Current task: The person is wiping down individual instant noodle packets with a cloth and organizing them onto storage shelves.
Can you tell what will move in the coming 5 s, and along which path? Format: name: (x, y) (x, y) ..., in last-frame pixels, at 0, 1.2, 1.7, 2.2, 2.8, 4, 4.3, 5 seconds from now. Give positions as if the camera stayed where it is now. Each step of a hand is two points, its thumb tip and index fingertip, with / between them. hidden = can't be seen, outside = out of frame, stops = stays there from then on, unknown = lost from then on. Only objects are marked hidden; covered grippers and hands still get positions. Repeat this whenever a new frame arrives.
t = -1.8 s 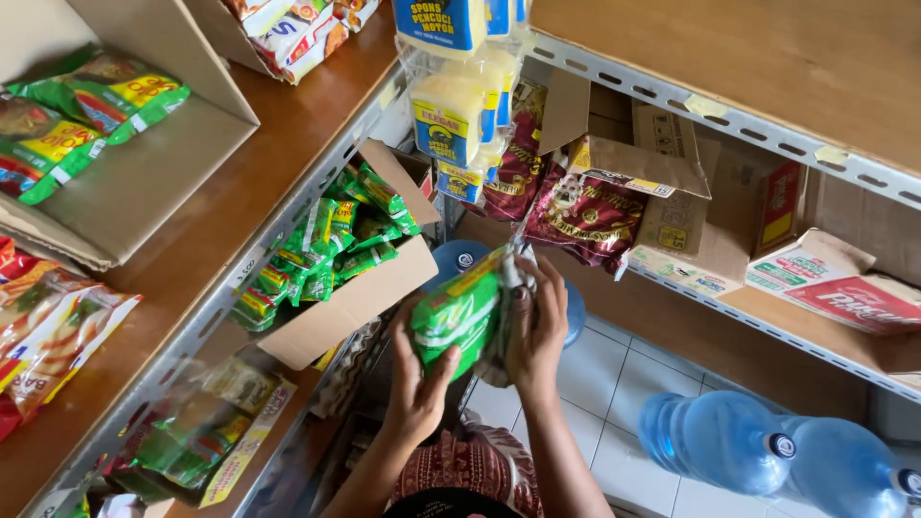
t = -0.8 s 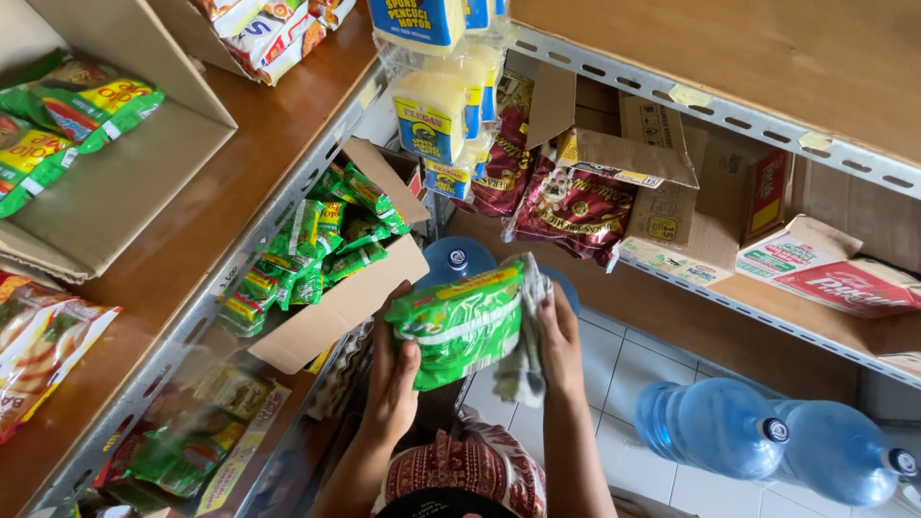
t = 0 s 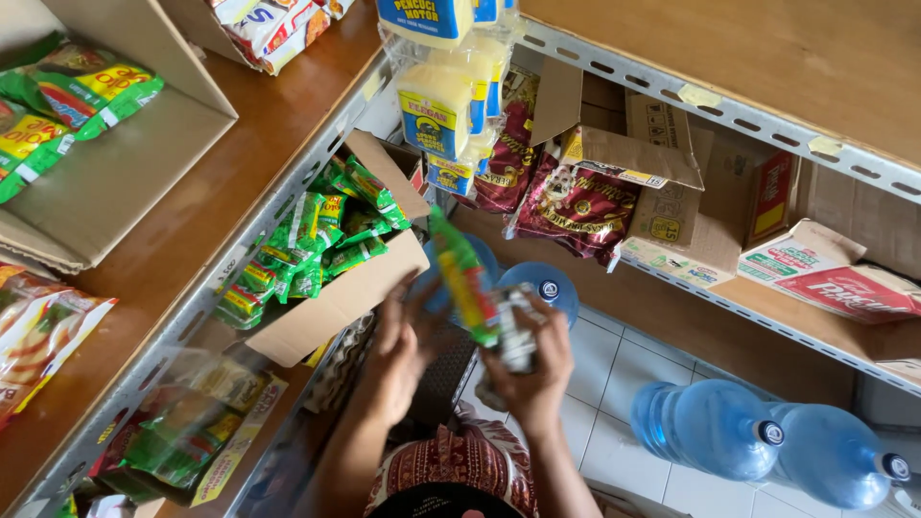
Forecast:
grey checked cloth: (514, 331) (461, 317) (487, 300) (501, 284) (515, 349) (487, 305) (505, 289) (442, 354)
green instant noodle packet: (463, 276) (451, 282) (457, 296) (450, 322) (476, 310) (462, 299) (452, 308) (425, 287)
left hand: (412, 327)/(408, 271) (397, 350)/(423, 311) (400, 352)/(432, 315) (415, 367)/(443, 311) (387, 338)/(433, 299) (447, 365)/(436, 309) (425, 350)/(425, 308) (382, 327)/(380, 286)
right hand: (484, 344)/(514, 306) (446, 348)/(450, 314) (471, 333)/(479, 303) (492, 312)/(492, 281) (522, 338)/(540, 304) (473, 336)/(466, 313) (494, 313)/(489, 277) (426, 379)/(416, 349)

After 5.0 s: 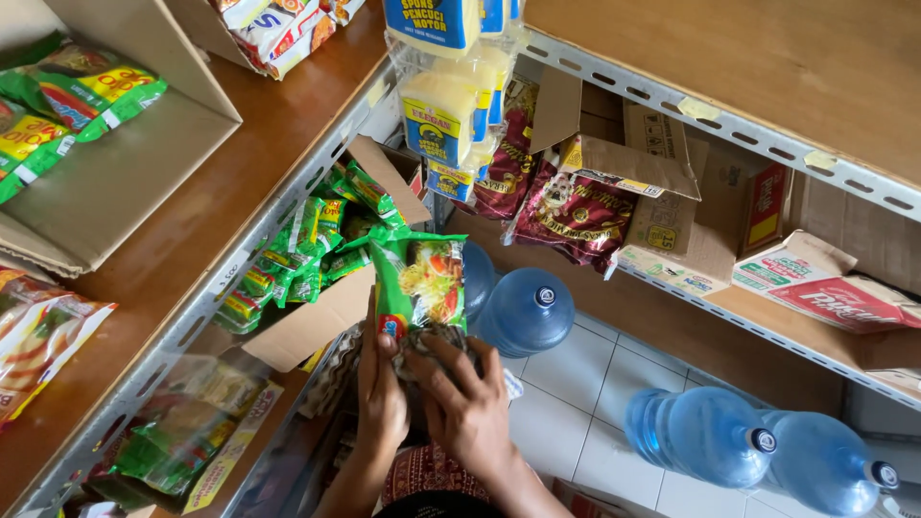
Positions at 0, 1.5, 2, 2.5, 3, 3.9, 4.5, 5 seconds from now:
grey checked cloth: (439, 360) (483, 356) (481, 331) (525, 340) (529, 349) (521, 367) (480, 307) (500, 345)
green instant noodle packet: (422, 292) (446, 337) (440, 348) (462, 365) (477, 368) (457, 338) (466, 316) (416, 282)
left hand: (379, 332)/(376, 290) (398, 321)/(451, 304) (382, 331)/(449, 292) (424, 378)/(469, 313) (434, 391)/(480, 323) (433, 339)/(438, 312) (460, 347)/(446, 310) (397, 296)/(395, 277)
right hand: (423, 384)/(413, 355) (459, 378)/(460, 362) (452, 357)/(465, 328) (521, 332)/(532, 308) (534, 336)/(543, 311) (508, 354)/(531, 311) (476, 332)/(471, 299) (491, 344)/(493, 317)

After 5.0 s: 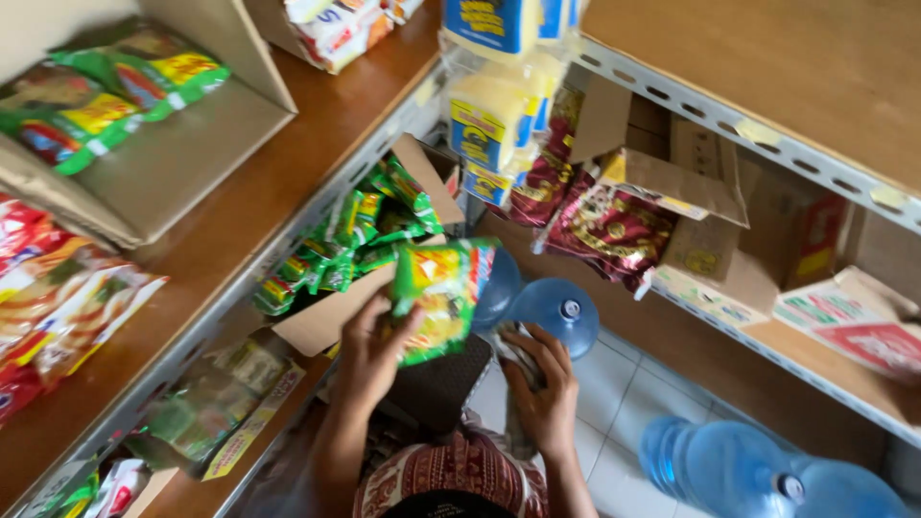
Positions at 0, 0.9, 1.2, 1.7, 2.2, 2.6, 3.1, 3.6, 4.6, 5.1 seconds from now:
grey checked cloth: (518, 367) (535, 388) (532, 394) (535, 402) (570, 419) (556, 401) (511, 348) (578, 356) (585, 402) (537, 334)
green instant noodle packet: (439, 298) (81, 50) (111, 53) (226, 83) stops
green instant noodle packet: hidden hidden hidden hidden (392, 210) (413, 251) (513, 310) (525, 337) (522, 349) (507, 323)
left hand: (419, 310)/(417, 291) (134, 35)/(25, 12) (157, 41)/(89, 37) (432, 210)/(398, 188) (403, 206)/(377, 199) (372, 256)/(375, 240) (471, 331)/(478, 294) (493, 363)/(508, 314) (457, 316)/(484, 294) (462, 319)/(483, 286)
right hand: (508, 365)/(513, 337) (528, 373)/(537, 347) (524, 373)/(531, 347) (528, 382)/(534, 354) (566, 398)/(577, 375) (559, 373)/(592, 359) (502, 376)/(521, 356) (560, 362)/(572, 346) (599, 346)/(593, 340) (523, 366)/(536, 333)

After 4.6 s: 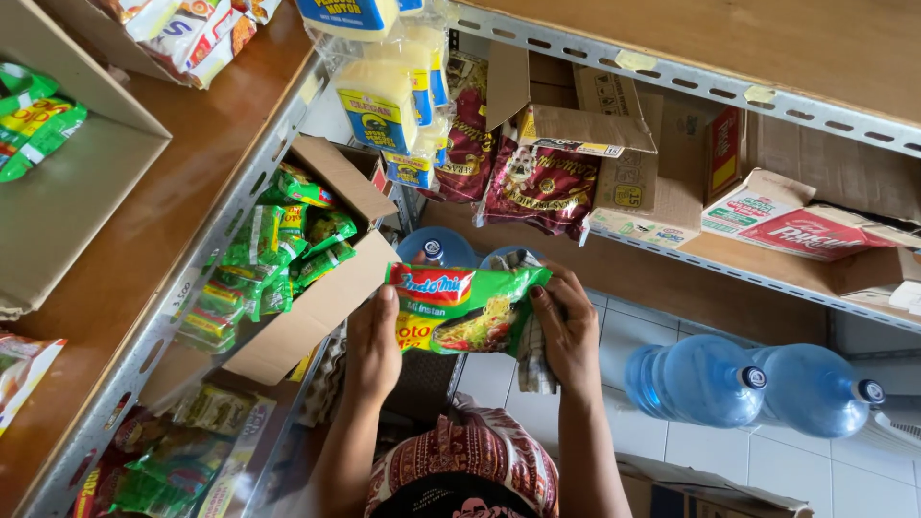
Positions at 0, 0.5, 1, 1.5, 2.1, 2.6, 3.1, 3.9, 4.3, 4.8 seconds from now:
grey checked cloth: (534, 345) (471, 289) (490, 289) (511, 285) (477, 297) (547, 346) (538, 323) (458, 296) (517, 271) (478, 306)
green instant noodle packet: (463, 308) (444, 285) (427, 273) (459, 293) (447, 279) (466, 305) (495, 276) (443, 283) (451, 301) (430, 288)
left hand: (389, 288)/(417, 263) (394, 290)/(415, 255) (365, 293)/(385, 248) (410, 299)/(436, 266) (382, 297)/(426, 269) (386, 291)/(426, 262) (397, 288)/(394, 265) (399, 302)/(444, 284) (418, 314)/(457, 289) (418, 330)/(437, 297)
right hand: (537, 289)/(532, 286) (464, 323)/(468, 288) (478, 309)/(480, 279) (506, 293)/(519, 267) (472, 326)/(465, 305) (554, 302)/(541, 275) (539, 301)/(547, 290) (445, 330)/(440, 309) (519, 279)/(522, 253) (480, 317)/(479, 291)

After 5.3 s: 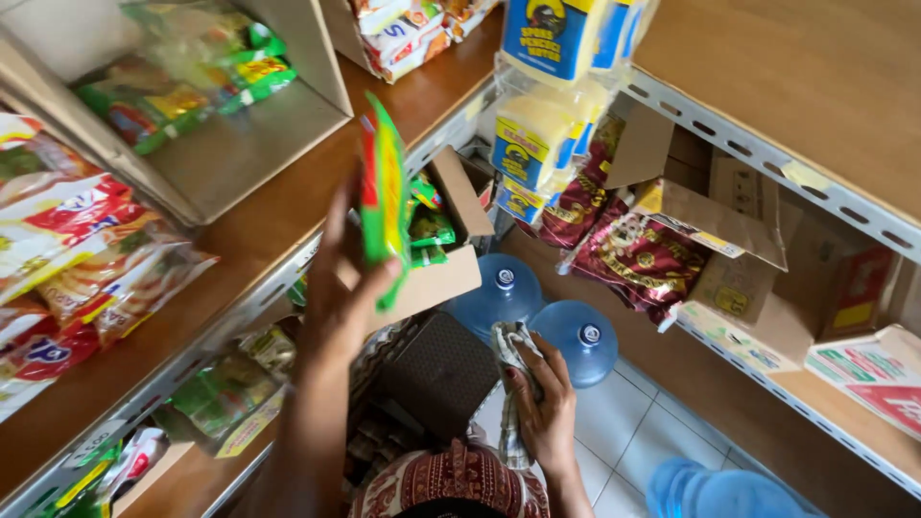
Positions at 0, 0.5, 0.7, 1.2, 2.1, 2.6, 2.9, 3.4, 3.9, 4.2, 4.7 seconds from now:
grey checked cloth: (517, 381) (529, 382) (527, 379) (515, 380) (424, 159) (417, 164) (507, 358) (525, 423) (542, 336) (483, 363) (512, 377)
green instant noodle packet: (383, 201) (112, 69) (115, 100) (141, 101) (164, 99) stops
green instant noodle packet: hidden hidden hidden hidden hidden hidden hidden (408, 214) (479, 340) (489, 320) (489, 303)
left hand: (396, 264)/(347, 171) (156, 47)/(65, 29) (174, 49)/(94, 24) (243, 120)/(185, 67) (297, 165)/(273, 131) (332, 219)/(339, 180) (391, 260)/(405, 229) (415, 230)/(391, 201) (443, 353)/(473, 346) (436, 343)/(471, 338) (360, 164)/(319, 107)
right hand: (513, 372)/(517, 344) (529, 366)/(531, 343) (527, 363)/(531, 342) (514, 366)/(516, 342) (342, 107)/(370, 100) (383, 135)/(395, 111) (498, 323)/(504, 311) (523, 396)/(530, 379) (532, 342)/(546, 321) (461, 387)/(474, 365) (512, 323)/(520, 301)

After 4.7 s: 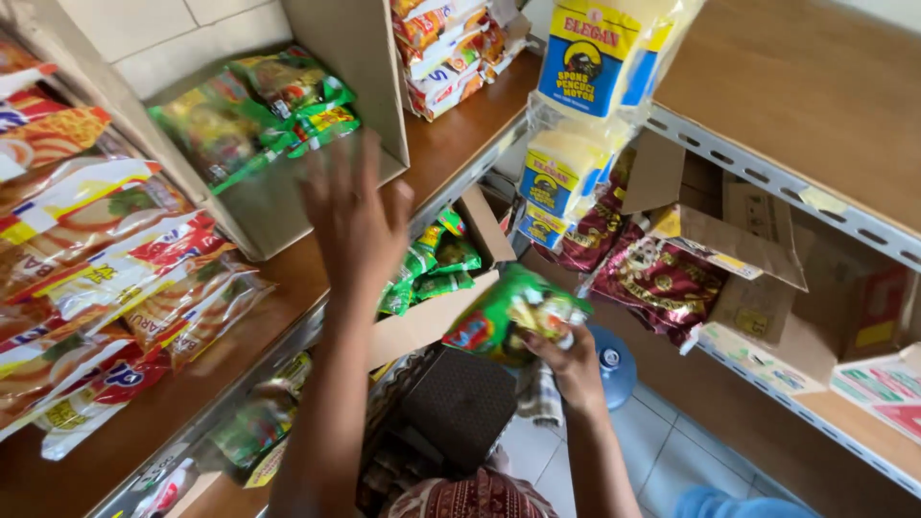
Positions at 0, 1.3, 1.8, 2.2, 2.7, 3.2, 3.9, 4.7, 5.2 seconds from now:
grey checked cloth: (541, 388) (434, 238) (447, 239) (444, 239) (441, 242) (483, 237) (607, 405) (578, 391) (613, 361)
green instant noodle packet: (219, 127) (234, 123) (236, 109) (232, 108) (228, 103) (249, 103) stops
green instant noodle packet: (515, 317) (398, 272) (400, 269) (407, 276) (400, 273) (419, 261) (570, 346) (540, 324) (595, 332)
left hand: (401, 186)/(366, 134) (305, 125)/(318, 72) (324, 118)/(316, 59) (310, 151)/(275, 64) (302, 128)/(272, 81) (350, 130)/(295, 71) (427, 190)/(363, 149) (517, 350)/(523, 274) (568, 365)/(562, 317)
right hand: (540, 336)/(545, 314) (407, 266)/(347, 225) (410, 265)/(371, 224) (413, 269)/(358, 237) (409, 267)/(373, 222) (437, 258)/(390, 209) (594, 359)/(602, 326) (553, 342)/(561, 302) (599, 382)/(618, 359)

